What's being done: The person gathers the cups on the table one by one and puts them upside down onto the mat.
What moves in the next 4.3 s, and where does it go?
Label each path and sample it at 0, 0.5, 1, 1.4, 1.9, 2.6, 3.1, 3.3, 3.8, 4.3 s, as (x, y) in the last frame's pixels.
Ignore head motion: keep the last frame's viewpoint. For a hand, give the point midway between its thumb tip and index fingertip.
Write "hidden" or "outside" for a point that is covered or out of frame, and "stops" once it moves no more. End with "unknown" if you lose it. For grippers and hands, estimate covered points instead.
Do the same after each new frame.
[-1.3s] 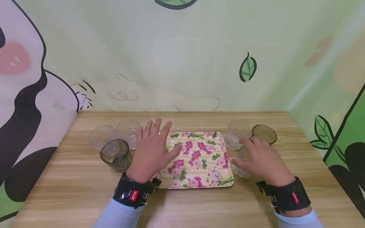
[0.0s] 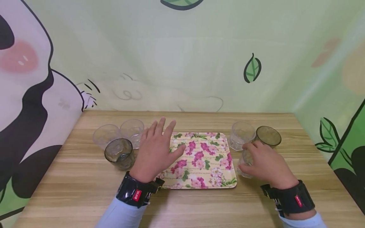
clear glass cup: (248, 163) (246, 159) (241, 151) (236, 148) (227, 147) (217, 149) (211, 153) (209, 154) (206, 155) (205, 155)
left hand: (178, 132) (178, 133) (179, 134) (180, 134) (182, 135) (186, 140) (196, 147) (198, 149) stops
right hand: (235, 153) (234, 149) (230, 145) (226, 143) (220, 143) (212, 144) (205, 147) (204, 148) stops

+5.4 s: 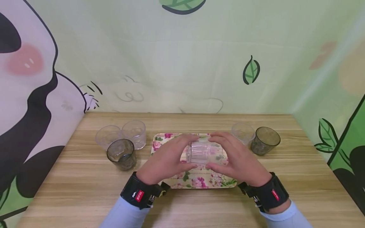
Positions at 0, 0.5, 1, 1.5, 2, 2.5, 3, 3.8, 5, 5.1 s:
clear glass cup: (203, 153) (201, 151) (196, 149) (190, 149) (189, 149) (188, 149) (186, 148) (181, 144) (168, 139) (168, 139)
left hand: (195, 149) (195, 148) (196, 145) (193, 143) (192, 142) (191, 143) (188, 143) (184, 138) (173, 133) (172, 133)
right hand: (204, 149) (204, 148) (204, 145) (206, 141) stops

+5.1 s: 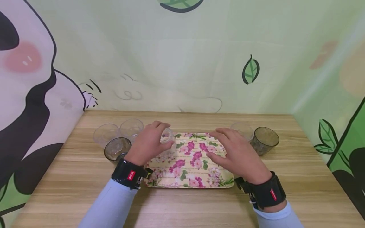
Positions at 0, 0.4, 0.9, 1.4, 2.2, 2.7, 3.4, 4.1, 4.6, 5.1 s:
left hand: (170, 132) (170, 132) (170, 132) (170, 131) (173, 129) (180, 130) (182, 135) stops

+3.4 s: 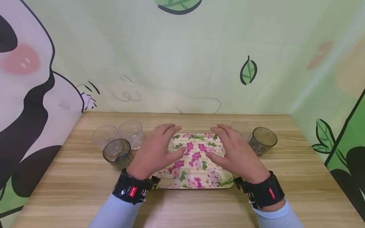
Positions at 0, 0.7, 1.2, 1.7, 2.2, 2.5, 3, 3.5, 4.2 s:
right hand: (205, 139) (203, 142) (203, 142) (204, 142) (206, 140) (216, 135) (224, 132) (233, 132) (242, 134)

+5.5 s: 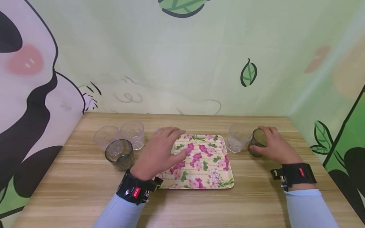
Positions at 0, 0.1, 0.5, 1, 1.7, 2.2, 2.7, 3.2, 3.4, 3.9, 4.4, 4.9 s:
smoky brown glass cup: (261, 142) (261, 142) (260, 142) (261, 143) (263, 140) (265, 139) (266, 138) (270, 137) (270, 136) (265, 135) (256, 135) (249, 137)
right hand: (247, 135) (247, 135) (247, 135) (248, 136) (253, 133) (254, 132) (256, 132) (260, 131) (260, 131) (255, 129) (248, 130) (241, 131)

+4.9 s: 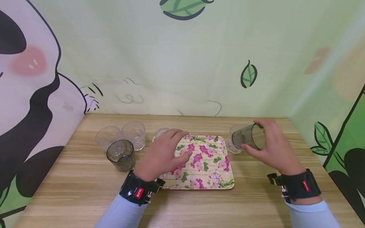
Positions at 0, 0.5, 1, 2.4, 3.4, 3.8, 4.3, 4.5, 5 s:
smoky brown glass cup: (249, 137) (242, 138) (239, 139) (223, 141) (215, 144) (210, 146) (206, 148) (205, 148) (203, 150)
left hand: (187, 140) (187, 140) (188, 140) (189, 142) (191, 144) (192, 145) stops
right hand: (241, 132) (237, 134) (234, 136) (220, 139) (212, 141) (209, 143) (204, 145) stops

